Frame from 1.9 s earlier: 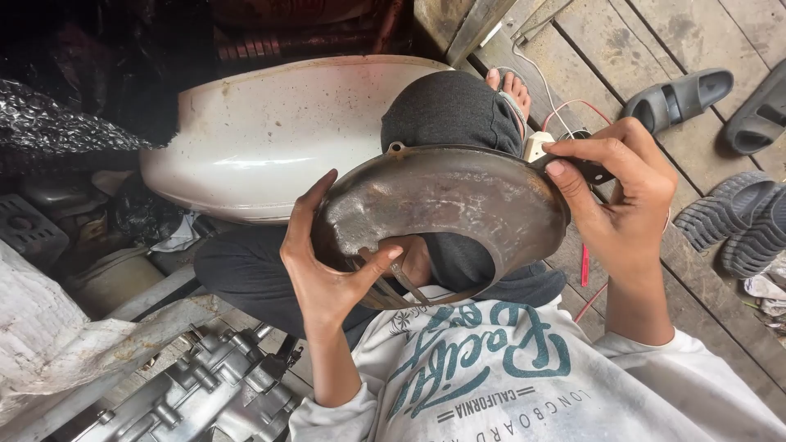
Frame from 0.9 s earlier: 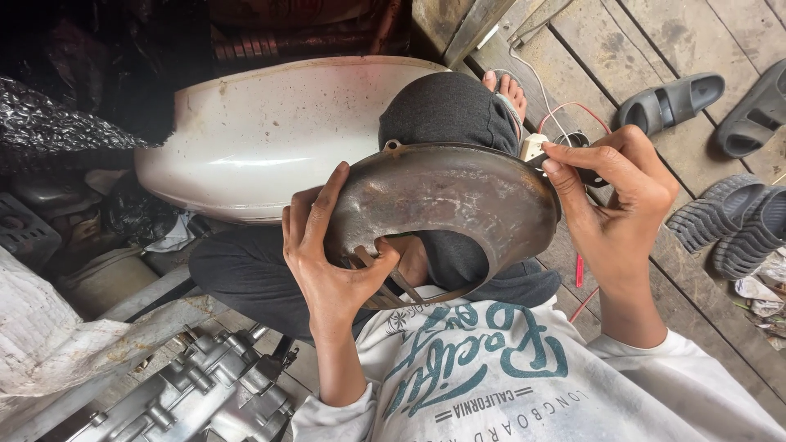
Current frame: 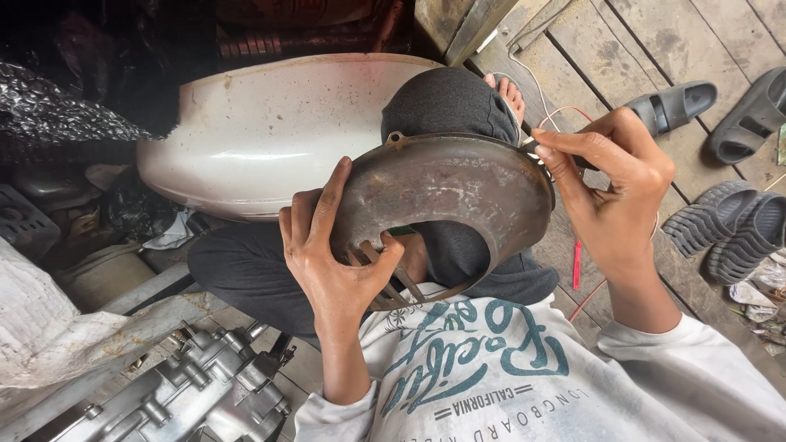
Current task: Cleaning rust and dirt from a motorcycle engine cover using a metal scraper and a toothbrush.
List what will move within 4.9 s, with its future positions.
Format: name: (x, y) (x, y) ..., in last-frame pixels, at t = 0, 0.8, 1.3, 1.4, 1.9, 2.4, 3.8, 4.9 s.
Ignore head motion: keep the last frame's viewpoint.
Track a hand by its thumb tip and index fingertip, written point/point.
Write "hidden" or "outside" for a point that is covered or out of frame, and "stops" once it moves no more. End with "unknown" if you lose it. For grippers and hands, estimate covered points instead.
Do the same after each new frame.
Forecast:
rusty slotted metal engine cover: (440, 201) (447, 206) (443, 204) (443, 205) (441, 207) (431, 233) (436, 185) (411, 193)
flat metal scraper blade: (560, 152) (559, 150) (557, 152) (557, 154) (547, 156) (587, 182) (590, 168) (573, 195)
left hand: (389, 242)/(348, 165) (387, 242)/(347, 171) (386, 242)/(344, 174) (386, 242)/(344, 174) (386, 242)/(346, 175) (376, 269)/(340, 184) (368, 204)/(357, 105) (278, 266)/(292, 247)
right hand: (538, 148)/(542, 129) (530, 145)/(537, 128) (520, 142)/(529, 126) (518, 142)/(529, 126) (512, 146)/(520, 130) (589, 176)/(617, 168) (559, 181)/(560, 177) (548, 198)/(543, 206)

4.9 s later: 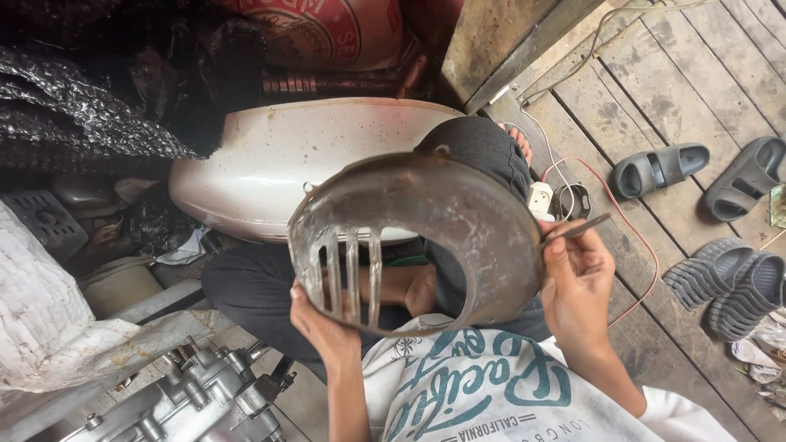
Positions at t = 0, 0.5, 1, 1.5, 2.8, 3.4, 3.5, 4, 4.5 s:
rusty slotted metal engine cover: (420, 222) (398, 244) (403, 245) (406, 245) (404, 251) (422, 301) (417, 320) (415, 291) (423, 293)
flat metal scraper blade: (575, 231) (562, 248) (566, 249) (566, 238) (563, 235) (641, 379) (657, 420) (657, 355) (707, 355)
left hand: (289, 284)/(302, 267) (293, 311)/(298, 302) (295, 307)/(304, 295) (289, 303)/(320, 298) (296, 317)/(313, 294) (295, 363)/(268, 298) (279, 382)/(249, 298) (293, 363)/(272, 320) (297, 348)/(275, 321)
right hand: (551, 233)/(547, 240) (539, 260)/(539, 250) (535, 256)/(550, 259) (534, 242)/(541, 244) (529, 245)/(537, 239) (590, 370)/(599, 369) (600, 403)/(614, 405) (604, 355)/(617, 357) (651, 346)/(678, 339)

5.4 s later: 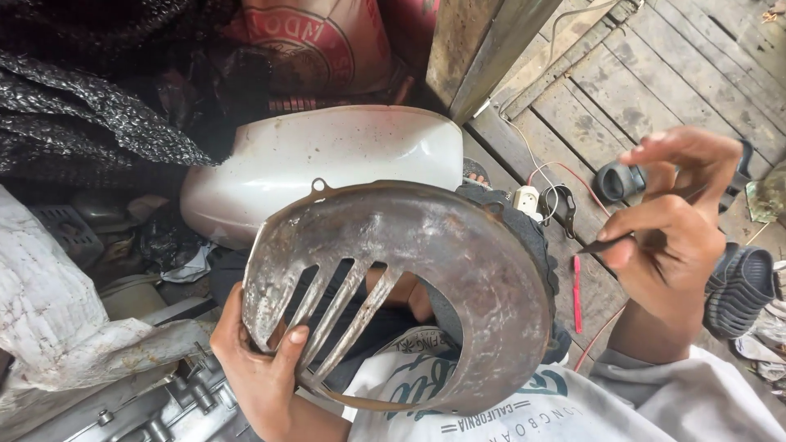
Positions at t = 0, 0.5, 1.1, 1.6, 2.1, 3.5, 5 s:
flat metal scraper blade: (609, 243) (561, 182) hidden hidden hidden (539, 193) (544, 200)
left hand: (305, 324)/(274, 281) (309, 323)/(280, 282) (309, 315)/(286, 283) (311, 321)/(277, 280) (332, 336)/(237, 241) (370, 338)/(259, 254) (371, 338)/(268, 250)
right hand: (599, 245)/(603, 230) (509, 199)/(534, 179) (490, 198)/(506, 194) (492, 203)/(526, 188) (529, 199)/(524, 202) (518, 203)/(530, 214) (526, 203)/(540, 218)

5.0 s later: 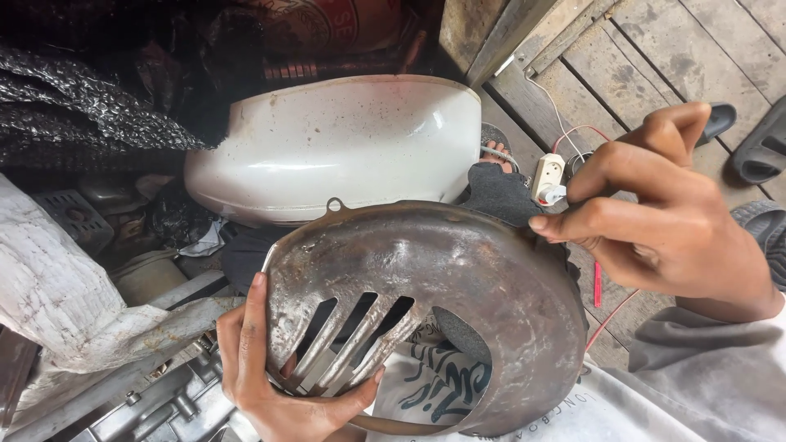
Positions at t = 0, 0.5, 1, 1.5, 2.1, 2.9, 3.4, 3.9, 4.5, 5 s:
flat metal scraper blade: (567, 217) (586, 231) (563, 223) (585, 233) (599, 256) (579, 246) (613, 255) (612, 273) (612, 259) (619, 278)
right hand: (546, 219)/(562, 238) (582, 228)/(571, 257) (546, 205)/(535, 233) (570, 227)/(574, 249) (595, 248)/(564, 263) (541, 236)/(540, 238) (588, 239)/(566, 255) (589, 270)/(570, 271) (586, 255)/(570, 262) (590, 277)/(587, 284)

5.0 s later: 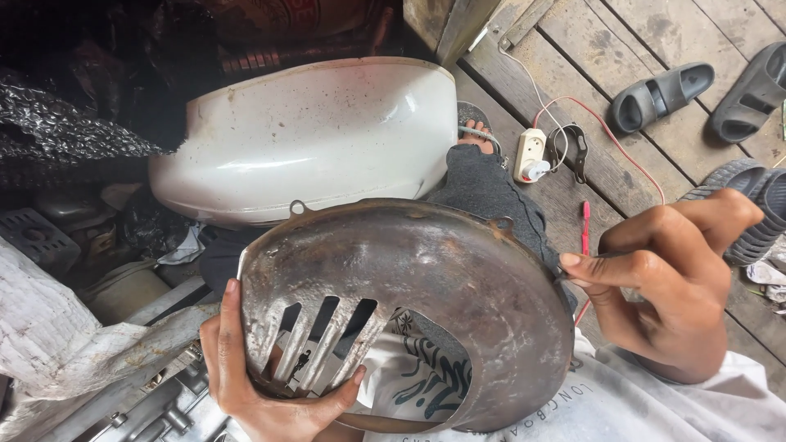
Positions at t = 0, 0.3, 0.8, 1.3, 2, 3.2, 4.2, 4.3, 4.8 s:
flat metal scraper blade: (602, 257) (605, 262) (602, 261) (611, 273) (606, 276) (599, 303) (598, 284) stops
left hand: (366, 360)/(237, 279) (363, 359)/(236, 282) (360, 359)/(237, 280) (368, 360)/(242, 280) (368, 361)/(240, 283) (363, 361)/(237, 282) (363, 367)/(234, 295) stops
right hand: (572, 258)/(569, 266) (581, 251)/(551, 254) (589, 246)/(552, 255) (589, 254)/(563, 265) (586, 273)/(584, 280) (578, 302)/(583, 313) (573, 287)/(576, 284) (579, 294)/(578, 284) (574, 286)/(582, 285)

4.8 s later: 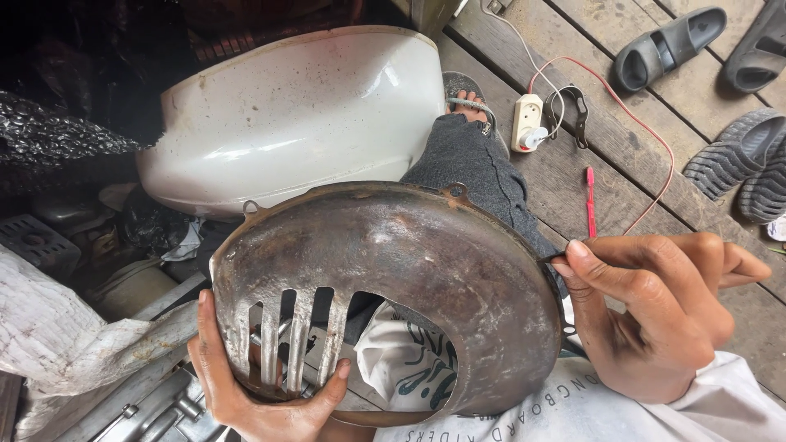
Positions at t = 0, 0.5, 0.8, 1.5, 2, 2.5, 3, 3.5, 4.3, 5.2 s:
flat metal scraper blade: (587, 254) (580, 249) (583, 249) (565, 233) (574, 267) (575, 268) (577, 265) (576, 268) (567, 261) (552, 242)
right hand: (565, 259)/(571, 257) (560, 260)/(557, 251) (548, 258)/(558, 258) (552, 241)/(561, 233) (546, 251)/(553, 258) (543, 259)/(557, 253) (548, 262)/(562, 255) (555, 261)/(572, 266) (546, 259)/(559, 261) (534, 248)/(546, 255)

